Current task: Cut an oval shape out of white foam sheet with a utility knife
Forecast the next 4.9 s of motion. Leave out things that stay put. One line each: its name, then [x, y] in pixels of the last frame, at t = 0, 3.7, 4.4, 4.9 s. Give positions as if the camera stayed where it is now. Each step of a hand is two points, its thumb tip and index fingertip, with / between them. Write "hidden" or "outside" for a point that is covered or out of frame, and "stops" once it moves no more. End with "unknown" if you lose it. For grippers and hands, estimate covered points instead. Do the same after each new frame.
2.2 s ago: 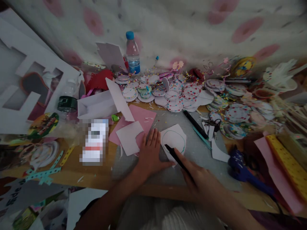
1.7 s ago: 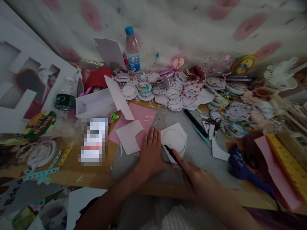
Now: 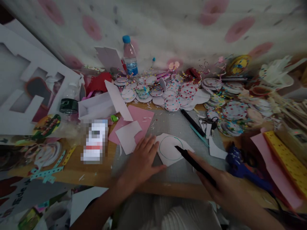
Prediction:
white foam sheet with a drawn oval: [172, 148] [170, 142] stops
black utility knife: [196, 166] [174, 157] [179, 157] [176, 159]
left hand: [166, 167]/[159, 145] [162, 159]/[163, 132] [162, 159]/[163, 132] [158, 158]/[165, 132]
right hand: [200, 171]/[188, 151] [189, 172]/[170, 149] [201, 179]/[173, 151] [193, 184]/[172, 154]

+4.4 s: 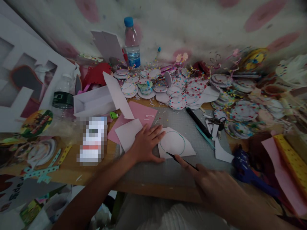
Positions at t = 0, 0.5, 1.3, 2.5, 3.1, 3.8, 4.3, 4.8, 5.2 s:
white foam sheet with a drawn oval: [174, 143] [172, 144] [172, 145] [187, 173] [178, 170] [189, 158] [183, 182] [191, 186] [174, 158]
black utility knife: [187, 165] [184, 167] [215, 161] [221, 174] stops
left hand: [164, 161]/[166, 132] [160, 160]/[168, 132] [160, 160]/[168, 132] [168, 178]/[165, 194] [161, 170]/[162, 182] unknown
right hand: [206, 184]/[178, 155] [197, 189]/[177, 158] [217, 167]/[199, 149] [198, 172]/[189, 157] [187, 169]/[176, 157] [197, 157]/[188, 148] [193, 175]/[182, 166] [203, 179]/[187, 168] [189, 164]/[181, 158]

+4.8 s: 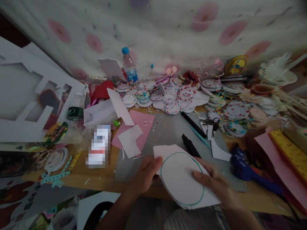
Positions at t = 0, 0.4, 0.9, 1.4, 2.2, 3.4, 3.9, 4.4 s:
white foam sheet with a drawn oval: [183, 178] [170, 156] [157, 156] [159, 167] [153, 157] [154, 160] stops
black utility knife: [192, 149] [192, 149] [196, 152] [184, 159] [181, 171] [173, 178] [174, 176] [177, 174]
left hand: [161, 156]/[156, 175] [166, 163]/[162, 162] [151, 158]/[150, 161] [152, 170]/[149, 174] [148, 163]/[150, 164] [147, 170]/[152, 169] [145, 171]/[151, 167] [145, 172]/[152, 166]
right hand: [191, 170]/[181, 164] [182, 161]/[177, 156] [193, 153]/[196, 150] [176, 168]/[178, 156] [183, 183]/[180, 162] [186, 194]/[171, 171] [186, 191]/[171, 169] [187, 187]/[173, 165]

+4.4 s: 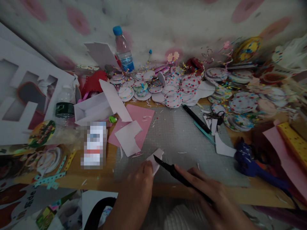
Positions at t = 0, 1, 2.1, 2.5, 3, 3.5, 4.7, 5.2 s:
white foam sheet with a drawn oval: [155, 160] [150, 166] [150, 159] [165, 148] [164, 147] [164, 147] [165, 146] [163, 149]
black utility knife: [182, 179] [199, 163] [196, 148] [201, 155] [189, 154] [189, 153] hidden [204, 169]
left hand: [145, 173]/[152, 165] [143, 155]/[140, 165] [144, 151]/[142, 149] [169, 155]/[162, 133] [180, 157]/[165, 135] [179, 157]/[164, 135] [179, 155]/[164, 135] [168, 161]/[159, 141]
right hand: [192, 189]/[177, 167] [199, 163]/[190, 153] [191, 152]/[189, 142] [199, 164]/[195, 142] [196, 160]/[183, 141] [199, 159]/[181, 139] unknown

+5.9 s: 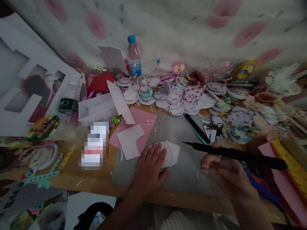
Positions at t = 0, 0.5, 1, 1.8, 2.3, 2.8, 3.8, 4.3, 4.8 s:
black utility knife: [233, 155] [219, 155] [203, 147] [198, 154] [197, 163] [198, 160] [200, 154] [200, 161] [200, 168]
left hand: [168, 169]/[167, 150] [160, 170]/[168, 153] [169, 172]/[165, 144] stops
right hand: [222, 165]/[212, 148] [209, 152]/[213, 155] [198, 139]/[199, 137] [190, 147]/[191, 156] [185, 158]/[189, 165] unknown

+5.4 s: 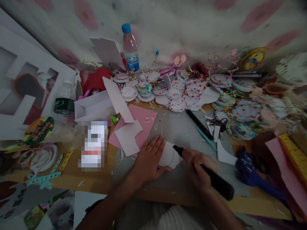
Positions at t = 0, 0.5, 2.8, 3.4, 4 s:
white foam sheet with a drawn oval: [166, 155] [166, 155] [167, 154] [164, 166] [183, 197]
black utility knife: [204, 171] [204, 181] hidden [197, 145] [201, 152]
left hand: [172, 170]/[166, 141] [172, 170]/[166, 141] [172, 169]/[165, 141] [169, 184]/[162, 148] outside/[170, 165]
right hand: [195, 163]/[198, 173] [193, 173]/[193, 179] unknown

